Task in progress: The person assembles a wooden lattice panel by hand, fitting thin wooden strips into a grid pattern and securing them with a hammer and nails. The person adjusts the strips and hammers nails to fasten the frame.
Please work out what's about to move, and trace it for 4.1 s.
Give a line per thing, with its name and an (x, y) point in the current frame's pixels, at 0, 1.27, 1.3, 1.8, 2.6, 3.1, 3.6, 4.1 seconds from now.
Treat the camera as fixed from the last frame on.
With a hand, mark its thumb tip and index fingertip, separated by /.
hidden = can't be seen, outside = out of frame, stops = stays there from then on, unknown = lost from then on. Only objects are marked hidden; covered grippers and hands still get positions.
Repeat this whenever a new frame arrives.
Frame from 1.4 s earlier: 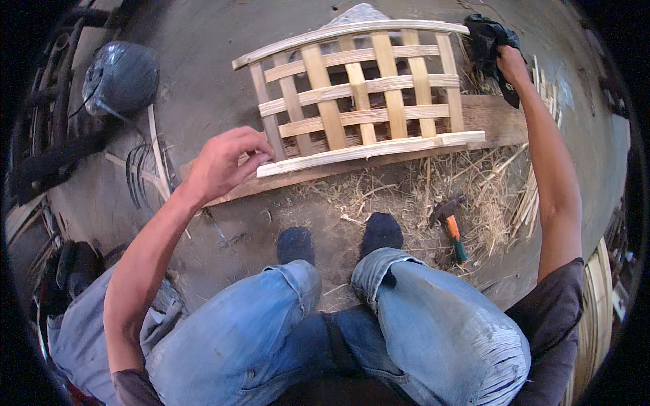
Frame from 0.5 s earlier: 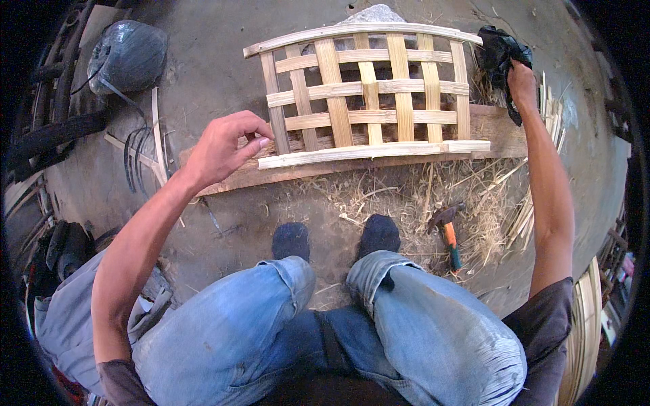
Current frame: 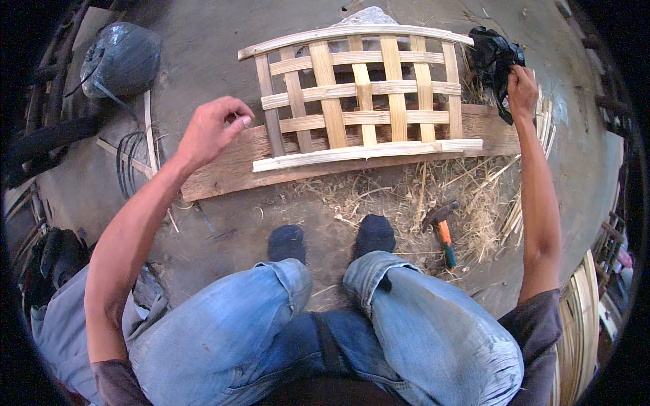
left hand: (246, 121)/(247, 115) (261, 115)/(263, 113) (261, 115)/(264, 112) (261, 114)/(264, 111) (260, 110)/(258, 98) (320, 173)/(329, 157) (318, 172)/(328, 156) (315, 152)/(321, 142)
right hand: (512, 73)/(512, 63) outside outside outside (363, 163)/(362, 157) (354, 156)/(355, 148) (353, 157)/(355, 154) (354, 158)/(351, 152)

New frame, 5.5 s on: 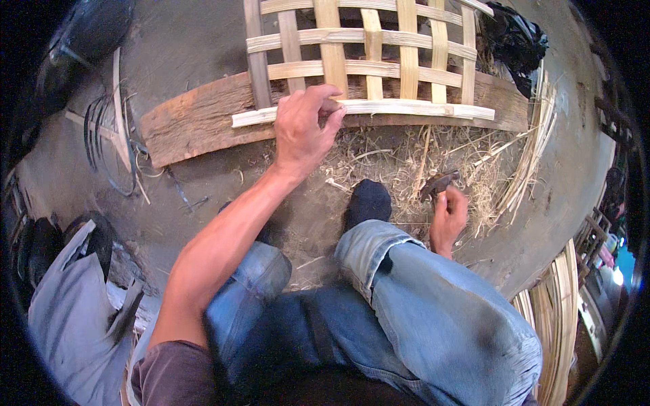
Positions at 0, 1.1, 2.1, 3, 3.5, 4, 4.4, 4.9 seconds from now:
claw hammer with orange and green handle: (442, 195) (386, 130) (398, 136) (398, 130) (388, 139) (423, 135) (368, 119) (377, 139)
left hand: (341, 112)/(337, 90) (340, 112)/(332, 91) (317, 114)/(317, 100) (321, 114)/(314, 106) stops
right hand: (440, 195)/(446, 188) (383, 145)/(384, 128) (391, 153)/(391, 137) (390, 146)/(387, 132) (383, 155)/(382, 138) (387, 145)/(386, 130) (368, 138)/(382, 131) (372, 148)/(386, 141)

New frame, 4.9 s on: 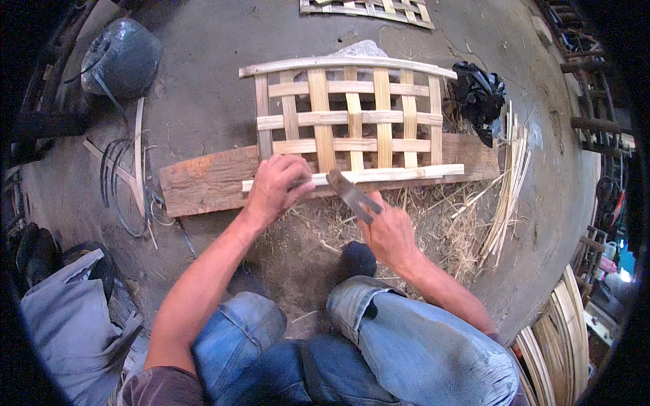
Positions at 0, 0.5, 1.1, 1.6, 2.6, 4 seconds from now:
claw hammer with orange and green handle: (357, 203) (429, 239) (423, 237) stops
stack of woven bamboo panels: (368, 10) (368, 10) (368, 10) outside outside (508, 57)
left hand: (309, 185)/(305, 176) (289, 136)/(285, 132) (225, 43)/(216, 38) (238, 49)/(226, 41) (235, 53)/(223, 45) (224, 52)/(215, 45)
right hand: (354, 211)/(366, 204) (422, 249)/(430, 241) (403, 3)/(406, 12) outside/(402, 1) (422, 8)/(419, 18) (499, 66)/(486, 70)

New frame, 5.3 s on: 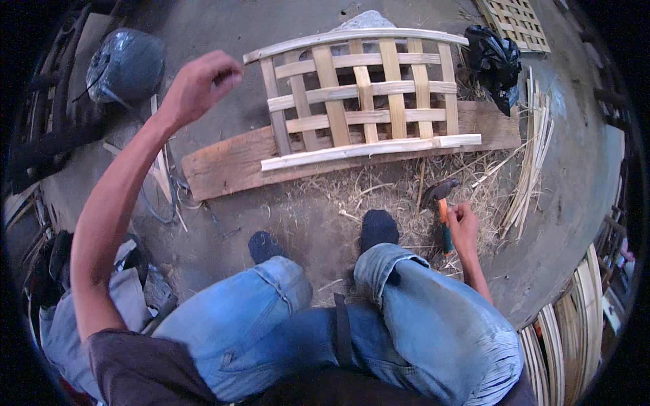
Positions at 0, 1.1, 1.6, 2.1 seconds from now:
left hand: (235, 78)/(234, 73) (185, 196)/(185, 189) (185, 194)/(186, 187) (201, 145)/(201, 139)
right hand: (447, 208)/(449, 213) (484, 63)/(482, 60) (486, 64)/(486, 56) (502, 138)/(494, 135)

